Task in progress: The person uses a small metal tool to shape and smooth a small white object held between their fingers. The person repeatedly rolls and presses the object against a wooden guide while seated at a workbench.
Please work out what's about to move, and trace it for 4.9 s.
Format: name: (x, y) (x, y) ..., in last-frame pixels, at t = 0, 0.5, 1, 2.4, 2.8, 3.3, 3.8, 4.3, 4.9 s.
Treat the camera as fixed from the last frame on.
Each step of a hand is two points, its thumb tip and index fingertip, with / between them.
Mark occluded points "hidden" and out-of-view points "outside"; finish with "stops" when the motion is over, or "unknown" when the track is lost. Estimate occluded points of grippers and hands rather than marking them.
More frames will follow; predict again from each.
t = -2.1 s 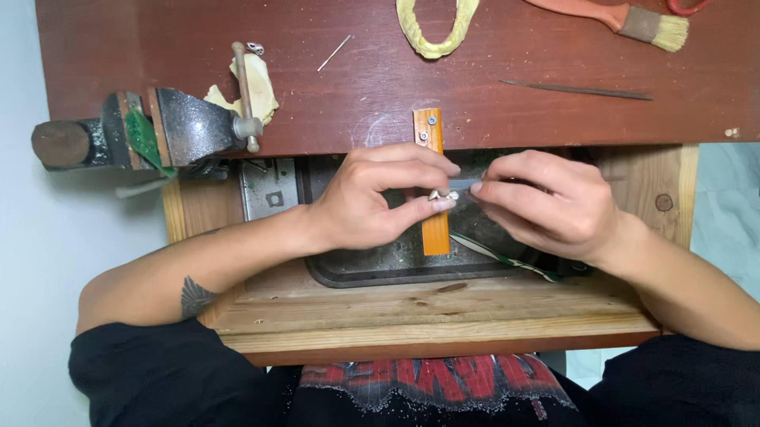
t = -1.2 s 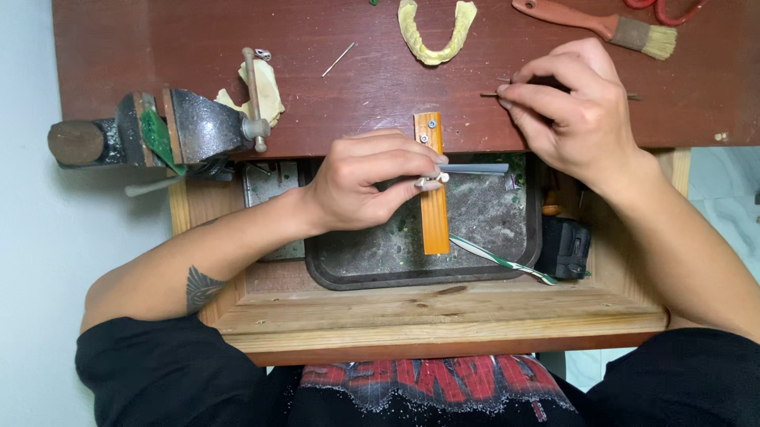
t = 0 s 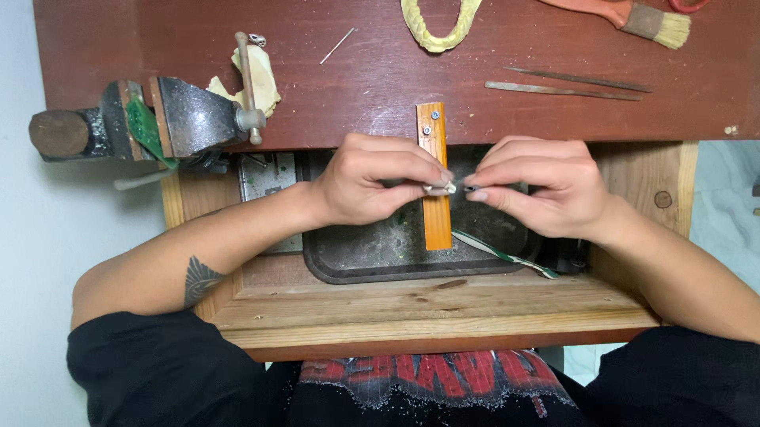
folded gray sandpaper strip: (473, 187) (460, 193) (455, 194) (475, 168) (478, 168) (482, 167) (480, 171) (487, 159) (465, 179)
left hand: (441, 188)/(446, 185) (442, 183)/(452, 177) (445, 194)/(453, 191) (444, 199)/(441, 201) (443, 201)/(438, 206) (446, 201)/(440, 208) (446, 200)/(443, 207) (446, 198)/(444, 206) (444, 207)/(439, 208)
right hand: (468, 187)/(470, 187) (466, 194)/(464, 192) (457, 192)/(456, 192) (467, 211)/(465, 211) (465, 211)/(466, 208) (466, 212)/(464, 209) (464, 218)/(459, 215) (473, 192)/(470, 186) (470, 185)/(471, 173)

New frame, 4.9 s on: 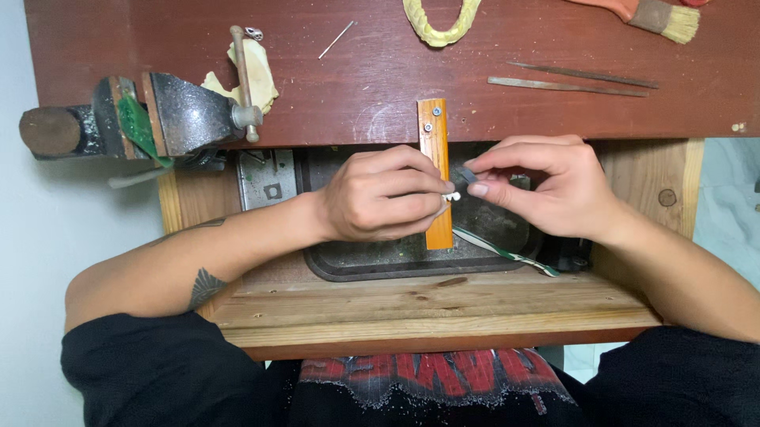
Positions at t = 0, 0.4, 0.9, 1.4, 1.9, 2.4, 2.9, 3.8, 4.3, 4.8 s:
small silvery-white dental piece: (451, 197) (446, 195) (439, 186) (443, 191) (438, 186) (445, 180) stops
folded gray sandpaper strip: (467, 177) (454, 187) (463, 181) (449, 191) (453, 184) (453, 180) (439, 176) (447, 183) (477, 176) (453, 177)
left hand: (445, 205)/(440, 207) (439, 193)/(440, 198) (436, 174)/(455, 159) (441, 183)/(455, 181) (445, 195)/(453, 170) (450, 190)/(455, 162) (449, 180)/(456, 159) stops
right hand: (472, 183)/(473, 171) (458, 198)/(456, 181) (468, 184)/(458, 182) (459, 190)/(456, 191) (458, 184)/(460, 180) (456, 182)/(459, 180) (455, 181)/(453, 179) (469, 178)/(467, 188) (468, 182)/(465, 189) (460, 184)/(459, 192)

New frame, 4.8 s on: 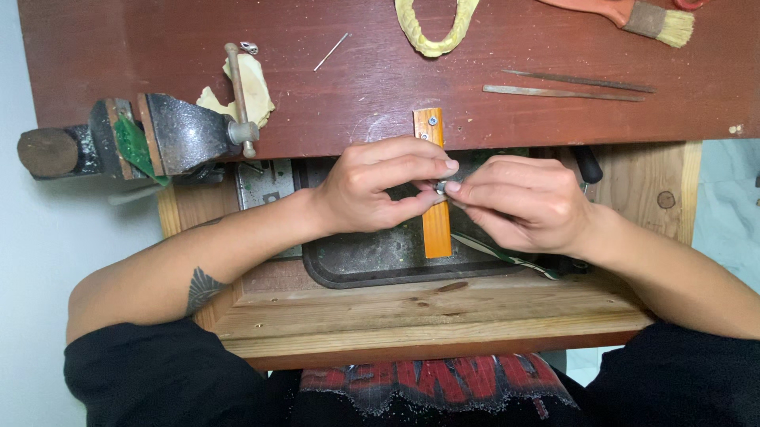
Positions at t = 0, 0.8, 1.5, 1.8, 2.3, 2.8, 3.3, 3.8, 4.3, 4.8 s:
folded gray sandpaper strip: (450, 186) (463, 185) (453, 192) (456, 185) (473, 185) (447, 190) (452, 186) (451, 187) (451, 196) (453, 188)

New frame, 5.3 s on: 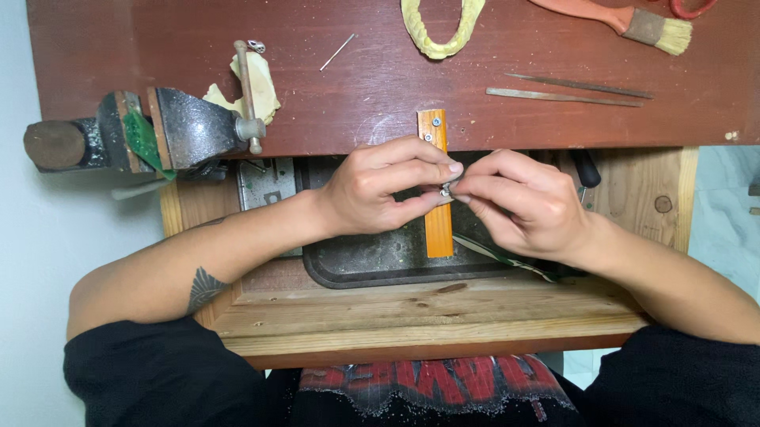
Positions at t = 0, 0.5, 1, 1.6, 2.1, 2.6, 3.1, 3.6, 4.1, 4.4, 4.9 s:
folded gray sandpaper strip: (454, 186) (454, 188) (454, 186) (456, 193) (490, 192) stops
right hand: (461, 186)/(459, 193) (462, 190)/(458, 200) (464, 191)/(460, 203) (453, 189)/(455, 196) (454, 187)/(494, 186) (455, 190)/(493, 189) (454, 187)/(496, 193) (456, 184)/(499, 197) (460, 187)/(505, 201) (458, 190)/(504, 204) (458, 189)/(501, 206)

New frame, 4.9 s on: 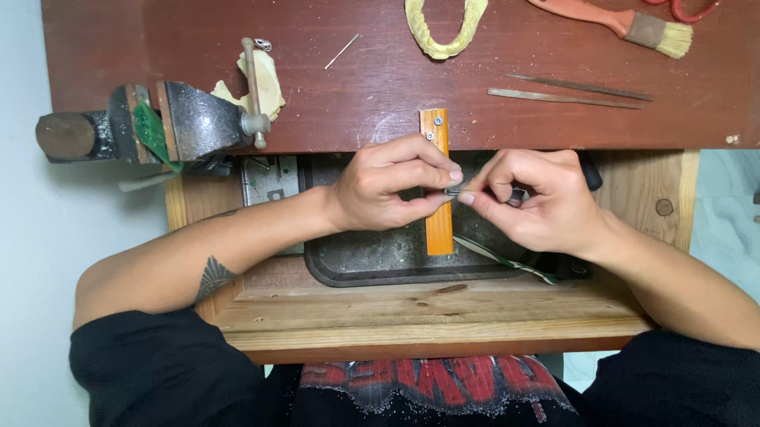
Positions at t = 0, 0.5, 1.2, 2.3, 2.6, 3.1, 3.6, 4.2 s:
right hand: (459, 188)/(501, 205) (459, 189)/(507, 204) (460, 191)/(508, 206) (462, 191)/(508, 204) (482, 186)/(531, 192) (456, 193)/(504, 199) (461, 189)/(502, 204) (463, 193)/(500, 206)

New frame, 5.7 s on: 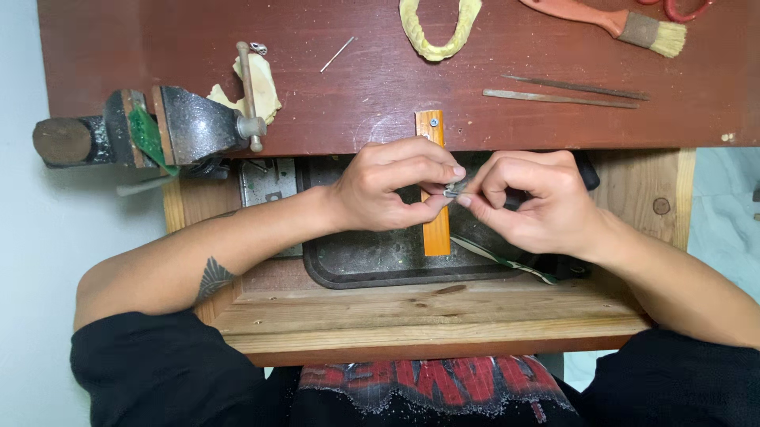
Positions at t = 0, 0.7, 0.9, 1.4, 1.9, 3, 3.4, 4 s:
folded gray sandpaper strip: (460, 195) (497, 194) (489, 197) stops
right hand: (462, 191)/(499, 213) (470, 190)/(511, 203) (460, 193)/(500, 209) (456, 193)/(495, 202) (461, 194)/(494, 197) (466, 197)/(500, 205) (462, 196)/(496, 206) (461, 196)/(494, 206)

